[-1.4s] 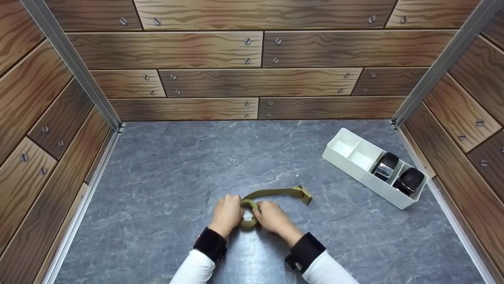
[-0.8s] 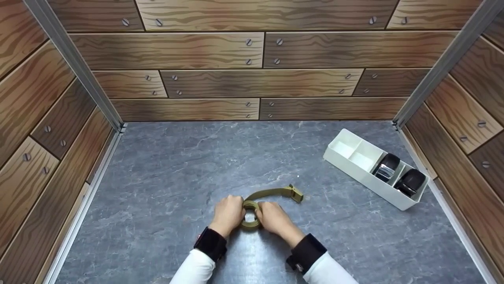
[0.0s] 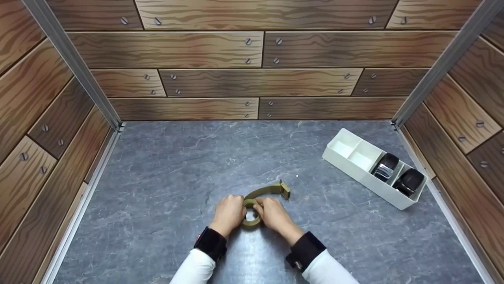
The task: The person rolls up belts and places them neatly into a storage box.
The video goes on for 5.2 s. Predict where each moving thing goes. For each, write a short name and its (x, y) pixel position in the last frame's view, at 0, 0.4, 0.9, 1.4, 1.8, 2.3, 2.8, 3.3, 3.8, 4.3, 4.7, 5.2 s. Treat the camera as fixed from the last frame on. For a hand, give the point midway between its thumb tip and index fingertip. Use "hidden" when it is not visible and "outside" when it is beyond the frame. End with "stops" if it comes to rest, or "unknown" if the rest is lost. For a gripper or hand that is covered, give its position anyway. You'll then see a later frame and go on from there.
olive green belt: (251, 212) (252, 212) (252, 213) (254, 214) (254, 215) (256, 216) (254, 208) (258, 211) (257, 210) (277, 196) (322, 166) (367, 144)
left hand: (250, 209) (250, 209) (251, 209) (252, 209) (254, 209) (255, 211) (256, 197) (262, 197) (261, 198) (254, 207) (246, 212) (245, 214)
right hand: (262, 210) (264, 212) (264, 211) (266, 213) (266, 212) (274, 198) (268, 196) (265, 202) (264, 201) (288, 188) (333, 161) (374, 144)

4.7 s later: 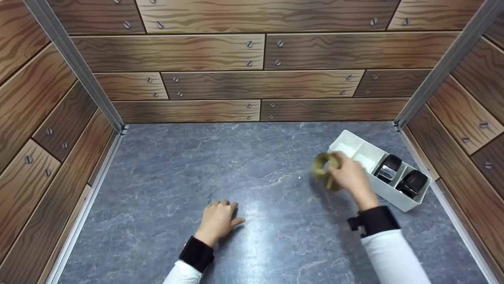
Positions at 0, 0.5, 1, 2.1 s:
olive green belt: (324, 168) (369, 145) (368, 150) hidden
right hand: (335, 162) (377, 146) (371, 155) unknown

